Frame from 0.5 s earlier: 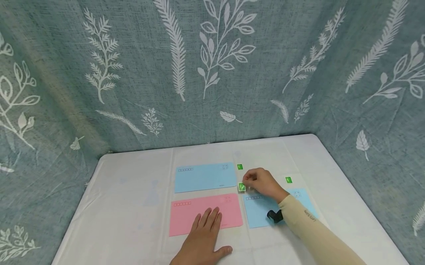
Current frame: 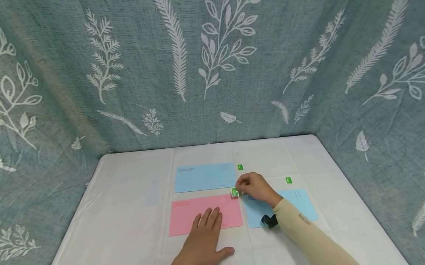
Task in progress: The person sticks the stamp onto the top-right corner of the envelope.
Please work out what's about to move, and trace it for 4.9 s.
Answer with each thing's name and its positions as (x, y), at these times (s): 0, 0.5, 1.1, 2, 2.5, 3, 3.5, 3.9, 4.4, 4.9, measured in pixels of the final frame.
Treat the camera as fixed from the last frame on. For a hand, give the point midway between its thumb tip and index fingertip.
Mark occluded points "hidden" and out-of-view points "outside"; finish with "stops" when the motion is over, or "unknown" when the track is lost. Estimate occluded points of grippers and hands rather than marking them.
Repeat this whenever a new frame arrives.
green postage stamp: (234, 192) (228, 196) (225, 198) stops
right hand: (228, 186) (222, 188) (218, 190) (217, 193) (217, 193) (216, 194) (216, 197) stops

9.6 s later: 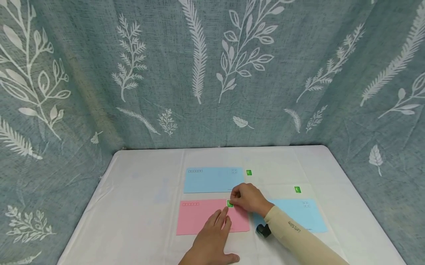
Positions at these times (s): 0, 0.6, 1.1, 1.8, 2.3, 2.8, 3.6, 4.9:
left hand: (226, 234) (226, 234) (226, 234) (226, 235) (226, 235) (226, 235) (225, 234) (218, 186)

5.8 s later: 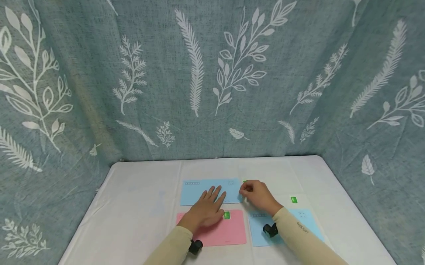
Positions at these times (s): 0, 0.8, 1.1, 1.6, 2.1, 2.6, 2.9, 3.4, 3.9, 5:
green postage stamp: (246, 182) (246, 182) (245, 183) (245, 183) (246, 184) (245, 183) (241, 181) (230, 181) (226, 181) (226, 182)
right hand: (231, 189) (240, 177) (237, 179) (238, 180) (237, 179) (236, 178) (234, 176) (223, 175) (219, 176) (218, 178)

